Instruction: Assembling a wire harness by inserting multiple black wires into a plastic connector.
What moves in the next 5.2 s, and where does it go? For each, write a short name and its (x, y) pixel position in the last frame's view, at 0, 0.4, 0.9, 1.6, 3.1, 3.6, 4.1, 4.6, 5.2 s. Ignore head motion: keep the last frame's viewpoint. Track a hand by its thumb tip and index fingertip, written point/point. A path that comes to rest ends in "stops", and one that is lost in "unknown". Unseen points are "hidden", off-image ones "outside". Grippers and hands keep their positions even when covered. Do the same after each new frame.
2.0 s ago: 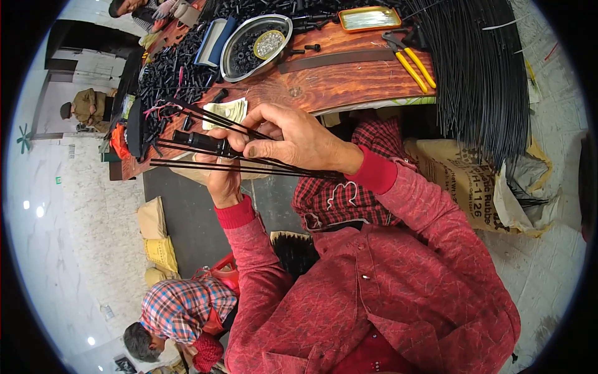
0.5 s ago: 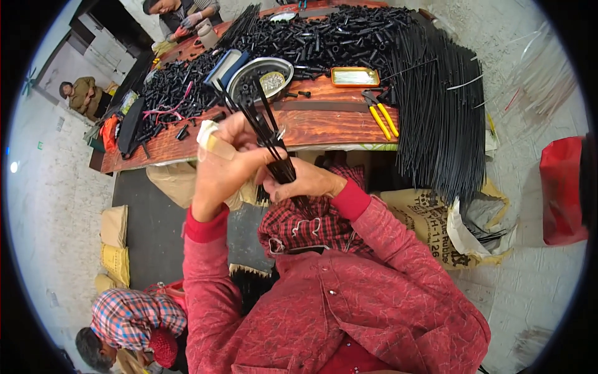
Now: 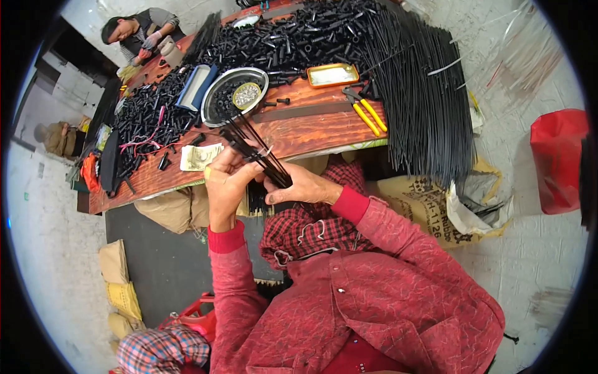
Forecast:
black wire bundle with plastic connector: (273, 170) (262, 170) (295, 164) (320, 165) (282, 181) (266, 182) (265, 183) stops
left hand: (259, 162)/(254, 143) (248, 162)/(241, 145) (275, 157)/(266, 140) (301, 151)/(291, 133) (241, 161)/(238, 140) (228, 176)/(221, 153) (231, 180)/(224, 157) (230, 181)/(224, 158) (212, 177)/(204, 161)
right hand: (268, 200)/(258, 174) (239, 143)/(235, 111) (282, 86)/(284, 91) (315, 146)/(301, 137) (290, 162)/(289, 157) (283, 183)/(282, 180) (290, 192)/(293, 191) (290, 194)/(293, 190) (283, 194)/(280, 187)

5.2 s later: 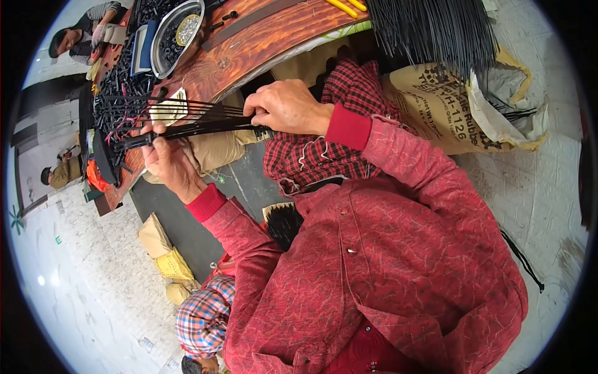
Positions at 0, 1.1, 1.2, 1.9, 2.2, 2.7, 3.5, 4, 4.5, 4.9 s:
black wire bundle with plastic connector: (229, 122) (200, 169) (194, 166) (260, 97) (325, 74) (197, 55) (267, 116) (249, 134) (262, 136) (278, 136)
left hand: (159, 140)/(149, 127) (128, 226)/(122, 218) (132, 215)/(123, 206) (179, 168)/(179, 161) (232, 127)/(235, 120) (266, 105)/(272, 101) (221, 137)/(216, 124) (234, 140)/(225, 126) (234, 145)/(225, 130) (228, 152)/(220, 134)
right hand: (258, 122)/(252, 114) (310, 134)/(310, 125) (307, 138)/(308, 129) (335, 147)/(316, 93) (255, 168)/(225, 46) (168, 88)/(164, 37) (343, 96)/(331, 118) (257, 131)/(255, 124) (249, 120)/(254, 116) (265, 126)/(273, 120)

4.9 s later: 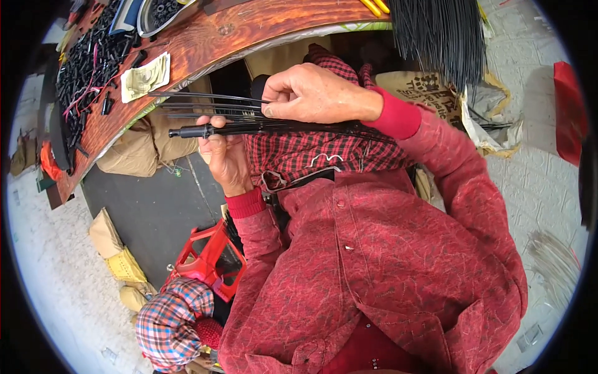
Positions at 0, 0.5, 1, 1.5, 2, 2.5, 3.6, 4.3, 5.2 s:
black wire bundle with plastic connector: (280, 125) (288, 134) (295, 134) (287, 134) (309, 127) (377, 110) (277, 127) (285, 138) (300, 138)
left hand: (215, 139)/(205, 116) (210, 150)/(200, 131) (214, 159)/(201, 139) (212, 166)/(193, 147) (228, 139)/(221, 124) (273, 129)/(268, 116) (261, 137)/(245, 118) (233, 140)/(223, 111) (238, 139)/(229, 108)
right hand: (270, 111)/(277, 107) (293, 126)/(291, 120) (326, 126)/(321, 120) (335, 126)/(328, 117) (330, 123)/(327, 116) (366, 97)/(374, 91) (287, 126)/(292, 123) (272, 130)/(278, 124) (270, 133)/(266, 119)

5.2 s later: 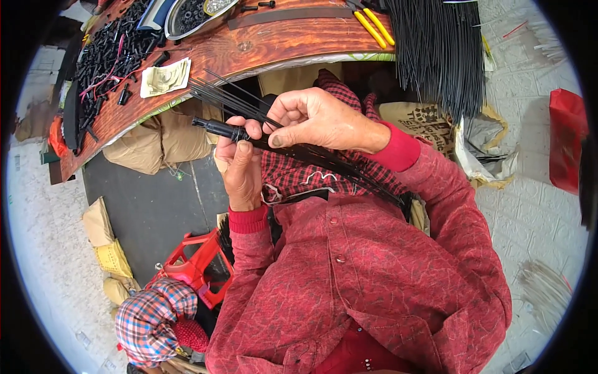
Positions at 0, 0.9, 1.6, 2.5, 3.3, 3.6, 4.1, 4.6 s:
black wire bundle with plastic connector: (299, 151) (302, 154) (301, 154) (289, 151) (268, 145) (262, 141) (293, 151) (302, 155)
left hand: (244, 145)/(240, 117) (244, 139)/(239, 112) (249, 136)/(241, 112) (254, 135)/(246, 116) (247, 145)/(240, 116) (251, 143)/(241, 116) (255, 138)/(245, 112) (253, 146)/(247, 120)
right hand: (272, 143)/(271, 132) (271, 143)/(284, 130) (271, 135)/(281, 127) (271, 135)/(280, 133) (265, 140)/(278, 138) (264, 139)/(276, 136) (270, 135)/(277, 131) (276, 151)/(282, 140)

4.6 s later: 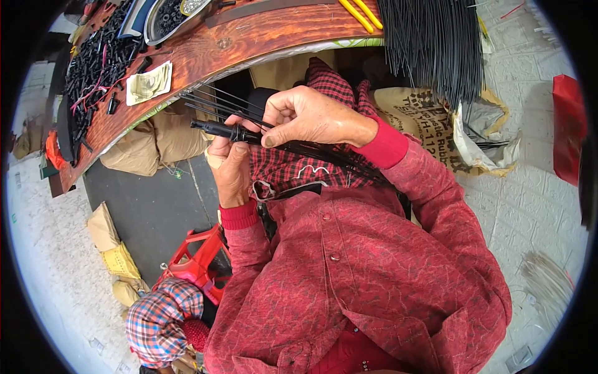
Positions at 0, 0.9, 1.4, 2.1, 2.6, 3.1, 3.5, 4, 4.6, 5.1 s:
black wire bundle with plastic connector: (294, 147) (296, 146) (278, 140) (284, 141) (301, 143) (295, 147) (278, 138) (284, 142) (302, 151) (299, 149)
left hand: (243, 142)/(236, 116) (254, 138)/(248, 117) (255, 135)/(249, 115) (261, 131)/(257, 114) (262, 134)/(255, 115) (258, 137)/(254, 115) (244, 132)/(237, 112) (254, 137)/(241, 114) (260, 150)/(245, 128) (262, 146)/(248, 125)
right hand: (267, 145)/(273, 133) (275, 126)/(268, 112) (277, 126)/(268, 118) (268, 116)/(275, 113) (278, 129)/(275, 121) (294, 135)/(298, 130) (293, 132)/(291, 126) (287, 133)/(284, 126) (289, 145)/(285, 140) (290, 140)/(289, 134)

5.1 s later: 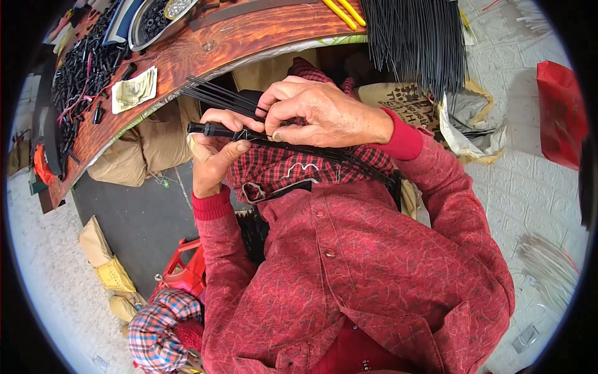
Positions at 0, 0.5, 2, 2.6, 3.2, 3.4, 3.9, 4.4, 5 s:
black wire bundle with plastic connector: (290, 147) (274, 141) (260, 133) (259, 128) (258, 124) (258, 123) (264, 125) stops
left hand: (252, 145)/(237, 125) (249, 142)/(234, 122) (248, 141)/(236, 118) (243, 135)/(235, 107) (246, 126)/(230, 96) (247, 126)/(232, 99) (250, 123)/(239, 97) (251, 123)/(244, 98) (255, 133)/(246, 103)
right hand: (280, 138)/(279, 132) (281, 134)/(280, 127) (277, 129)/(283, 123) (281, 127)/(283, 119) (262, 115)/(251, 103) (263, 114)/(255, 102) (273, 118)/(268, 108) (275, 115)/(274, 109) (272, 120)/(270, 114)

